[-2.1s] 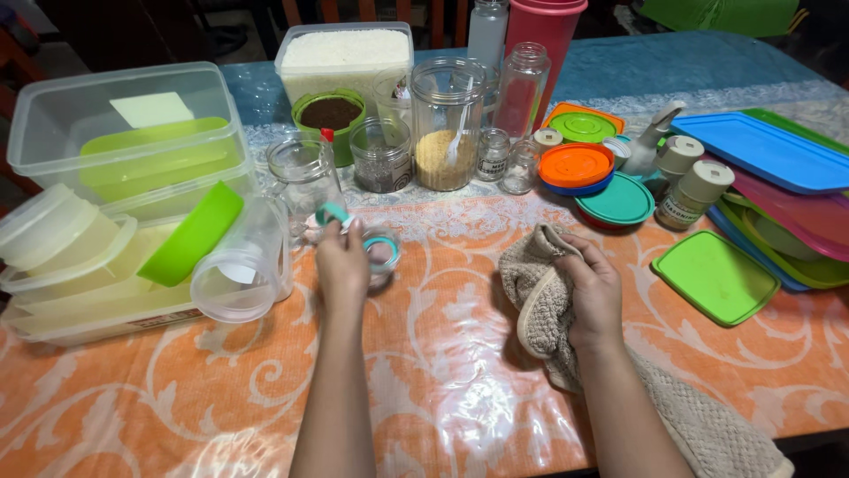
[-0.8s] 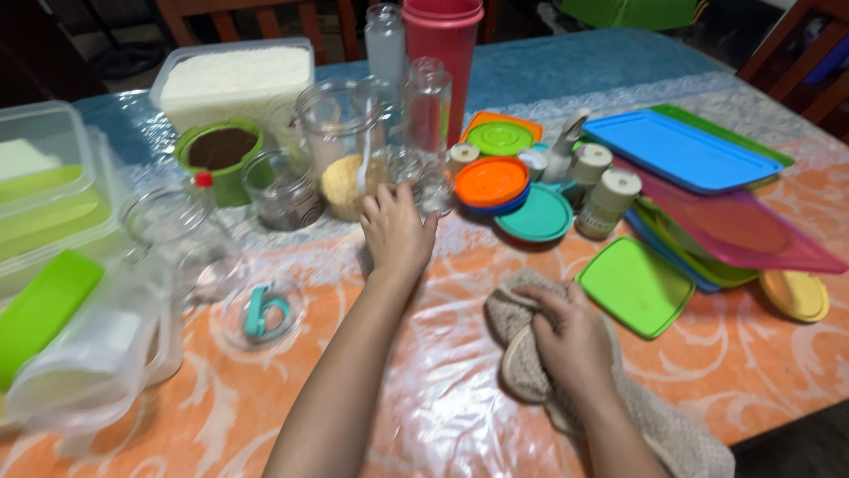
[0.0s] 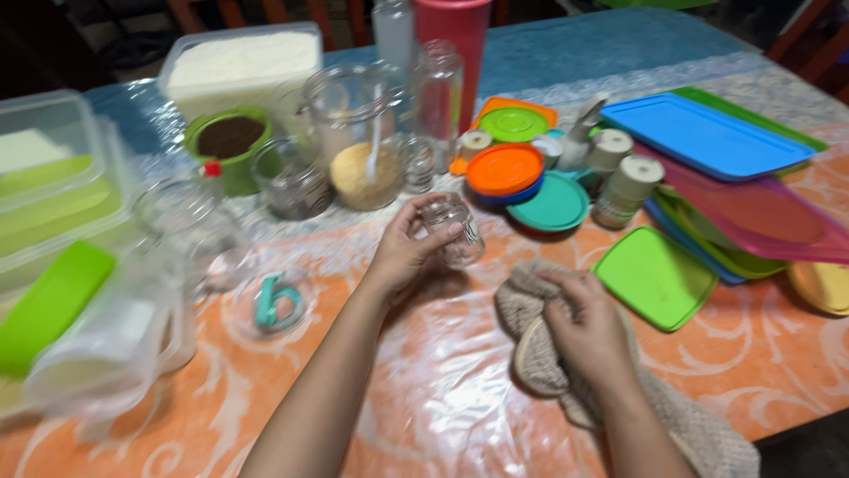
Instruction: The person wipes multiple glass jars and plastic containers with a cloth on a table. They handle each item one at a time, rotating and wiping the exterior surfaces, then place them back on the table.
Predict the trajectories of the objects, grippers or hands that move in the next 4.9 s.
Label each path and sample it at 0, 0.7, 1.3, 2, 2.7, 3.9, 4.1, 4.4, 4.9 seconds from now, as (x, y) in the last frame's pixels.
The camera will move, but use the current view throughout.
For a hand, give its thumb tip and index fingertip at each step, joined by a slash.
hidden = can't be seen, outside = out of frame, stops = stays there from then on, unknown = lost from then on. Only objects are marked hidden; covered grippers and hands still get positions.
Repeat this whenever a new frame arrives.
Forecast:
beige knitted cloth: (564, 352) (513, 329) (494, 341) (537, 371) (502, 364) (540, 388) (554, 391) (548, 391) (555, 396)
small glass jar labeled SALT: (454, 230) (395, 308) (403, 305) (419, 303) (412, 293) (408, 272) (405, 277) (407, 283) (418, 275)
left hand: (453, 226)/(444, 197) (377, 312)/(406, 284) (426, 335)/(406, 274) (427, 340)/(396, 257) (389, 286)/(388, 261) (393, 296)/(374, 249) (403, 299)/(377, 260) (403, 310)/(379, 257) (386, 306)/(380, 244)
right hand: (547, 300)/(540, 275) (524, 266)/(521, 249) (503, 296)/(502, 277) (441, 334)/(437, 305) (455, 317)/(459, 301) (432, 346)/(421, 312) (436, 359)/(434, 314) (440, 356)/(421, 327) (445, 341)/(433, 302)

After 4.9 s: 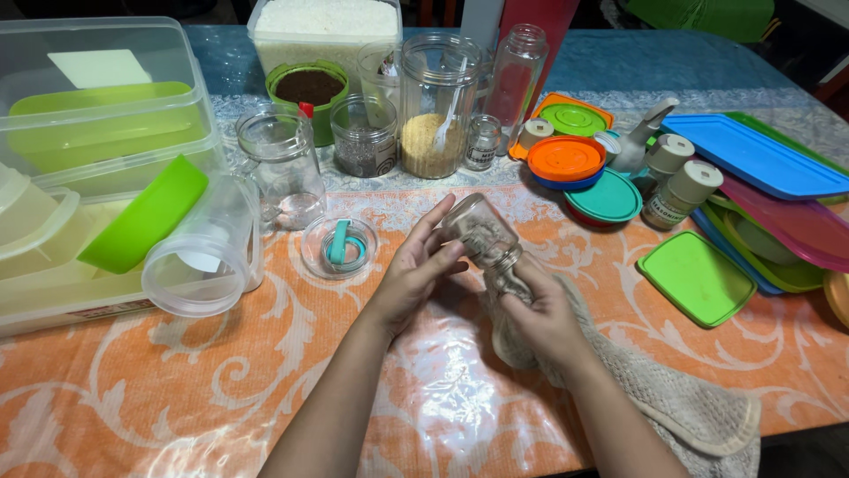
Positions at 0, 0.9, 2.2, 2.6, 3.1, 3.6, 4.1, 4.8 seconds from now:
beige knitted cloth: (604, 352) (574, 343) (588, 349) (589, 347) (551, 347) (588, 343) (549, 349) (594, 335)
small glass jar labeled SALT: (482, 232) (473, 249) (469, 246) (474, 245) (478, 244) (474, 249) (475, 261) (465, 256)
left hand: (461, 250)/(451, 198) (464, 255)/(467, 207) (466, 238)/(452, 210) (477, 253)/(459, 209) (468, 263)/(465, 196) (470, 255)/(466, 207) (470, 272)/(463, 221) (482, 274)/(459, 208)
right hand: (501, 295)/(492, 259) (507, 324)/(477, 301) (482, 308)/(487, 271) (484, 307)/(480, 289) (505, 314)/(485, 278) (486, 311)/(474, 282) (507, 320)/(486, 289) (509, 287)/(475, 257)

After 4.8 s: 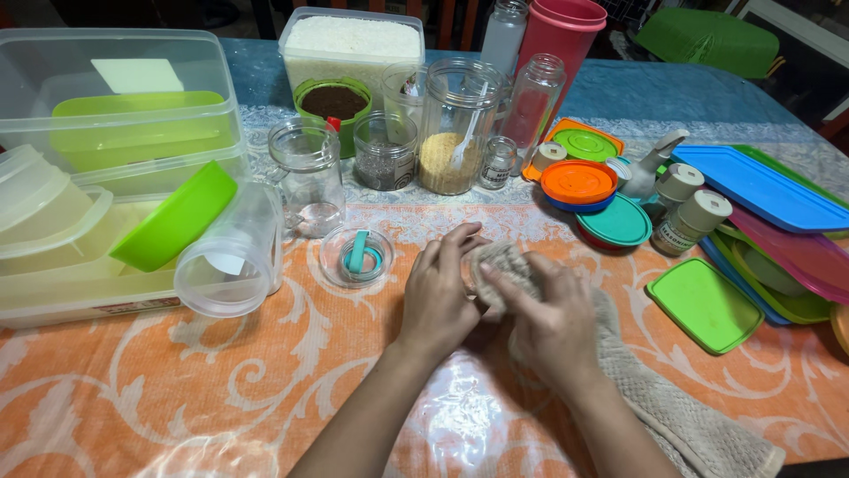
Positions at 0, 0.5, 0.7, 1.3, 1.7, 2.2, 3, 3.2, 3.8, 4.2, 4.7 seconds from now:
beige knitted cloth: (608, 352) (574, 328) (603, 347) (566, 356) (555, 335) (562, 337) (606, 332) (611, 329) (599, 329) (603, 328) (576, 345)
small glass jar labeled SALT: (480, 270) (469, 259) (470, 261) (504, 296) (427, 225) (375, 194) (365, 211) stops
small glass jar labeled MSG: (497, 162) (497, 162) (497, 162) (497, 162) (497, 162) (497, 162) (497, 162) (499, 147) (511, 201) (457, 245) (449, 267)
left hand: (498, 288)/(478, 223) (437, 232)/(462, 247) (457, 240)/(459, 246) (487, 259)/(515, 307) (466, 239)/(430, 218) (389, 214)/(362, 177) (499, 185)/(498, 153) (493, 173)/(504, 144) (502, 189)/(491, 184) (488, 266)/(440, 218) (460, 289)/(456, 238)
right hand: (523, 301)/(492, 271) (564, 272)/(570, 254) (520, 301)/(528, 268) (539, 297)/(533, 277) (539, 261)/(539, 245) (533, 270)/(535, 251) (585, 276)/(587, 242) (580, 272)/(581, 244) (578, 268)/(584, 244) (567, 261)/(577, 236) (484, 283)/(479, 262)

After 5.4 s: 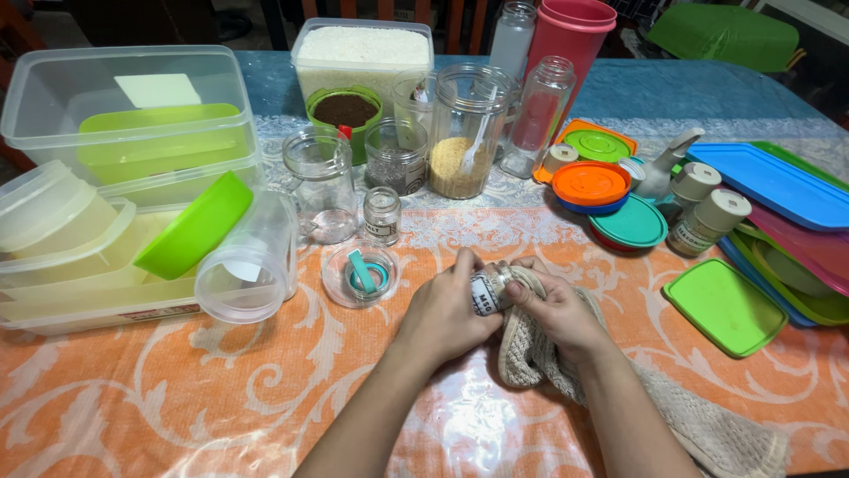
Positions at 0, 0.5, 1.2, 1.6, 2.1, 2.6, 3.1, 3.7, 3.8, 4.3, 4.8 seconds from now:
beige knitted cloth: (564, 361) (565, 363) (566, 361) (561, 360) (573, 362) (590, 360) (607, 357) (571, 353) (570, 352) (586, 348) (586, 350)
small glass jar labeled MSG: (490, 291) (489, 300) (497, 275) (493, 284) (499, 267) (477, 274) (476, 273) (472, 258) (474, 260) (457, 269) (469, 268)
left hand: (496, 316)/(475, 272) (490, 275)/(492, 280) (504, 275)/(483, 264) (459, 249)/(494, 277) (501, 290)/(484, 232) (472, 256)/(471, 269) (467, 259)/(464, 256) (451, 249)/(454, 233) (450, 251)/(454, 234) (439, 241)/(444, 235) (450, 248)/(456, 235)
right hand: (510, 287)/(498, 287) (514, 278)/(507, 279) (536, 266)/(510, 274) (525, 280)/(513, 284) (523, 311)/(515, 268) (498, 325)/(488, 290) (509, 285)/(511, 277) (508, 290)/(510, 253) (511, 286)/(516, 254) (474, 330)/(471, 302) (473, 327)/(464, 301)

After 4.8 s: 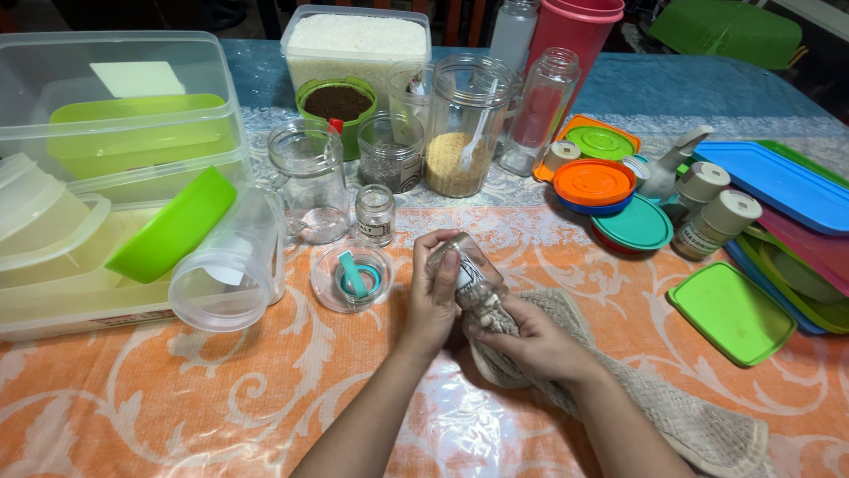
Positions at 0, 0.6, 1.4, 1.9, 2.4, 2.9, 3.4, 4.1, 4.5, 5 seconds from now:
beige knitted cloth: (590, 361) (603, 366) (586, 353) (596, 367) (571, 369) (590, 320) (616, 351) (624, 339) (600, 339) (600, 339)
small glass jar labeled MSG: (467, 272) (455, 258) (452, 253) (451, 252) (466, 255) (440, 246) (480, 271) (443, 242) (474, 250) (414, 245)
left hand: (448, 253)/(454, 238) (447, 243)/(447, 239) (474, 258)/(435, 218) (463, 253)/(436, 217) (459, 267)/(458, 224) (462, 262)/(421, 209) (508, 295)/(464, 227) (422, 233)/(438, 248) (457, 260)/(443, 240) (413, 264)/(388, 231)
right hand: (472, 335)/(461, 308) (488, 303)/(494, 273) (475, 322)/(472, 275) (491, 325)/(484, 273) (525, 336)/(487, 290) (581, 277)/(583, 219) (555, 283)/(546, 241) (522, 280)/(546, 238) (469, 260)/(480, 232) (419, 261)/(427, 228)

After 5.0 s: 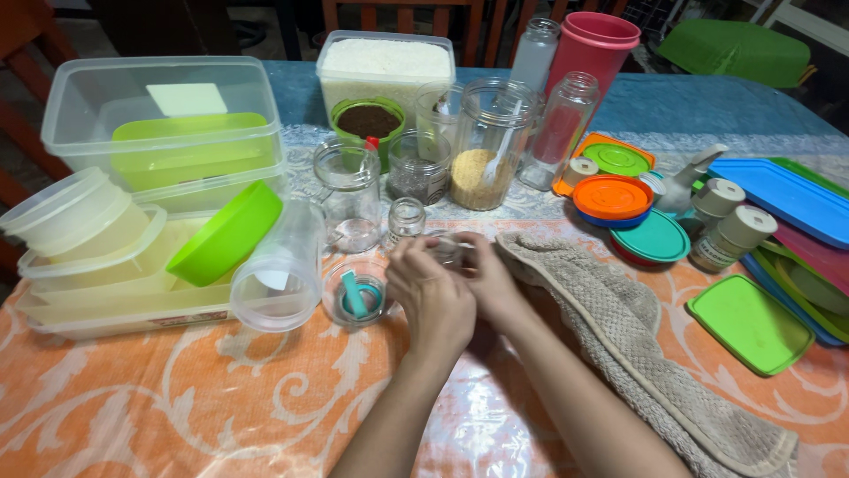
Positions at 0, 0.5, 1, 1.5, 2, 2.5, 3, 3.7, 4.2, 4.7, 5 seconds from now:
beige knitted cloth: (624, 339) (683, 363) (734, 353) (763, 340) (751, 342) stops
small glass jar labeled MSG: (444, 256) (419, 253) (421, 261) stops
labeled spice shaker with gray cap: (731, 239) (731, 239) (731, 239) (731, 239) (731, 239) (735, 243) (611, 241) (526, 292) (530, 298) (526, 298) (522, 296)
left hand: (449, 273)/(428, 242) (471, 277)/(459, 251) (511, 303)/(519, 290) (529, 322)/(533, 308) (518, 310)/(521, 295) (516, 310)/(519, 294) (535, 306)/(520, 282) (539, 321)/(503, 277) (542, 335)/(522, 301) (533, 338)/(518, 304) (527, 325)/(504, 287)
right hand: (450, 271)/(457, 241) (525, 280)/(525, 246) (621, 306)/(603, 278) (602, 300)/(598, 269) (693, 252)/(702, 241) (722, 227)/(772, 233) (614, 241)/(629, 220) (512, 278)/(546, 279) (516, 278)/(545, 280) (535, 303)/(528, 241) (526, 294)/(527, 253)

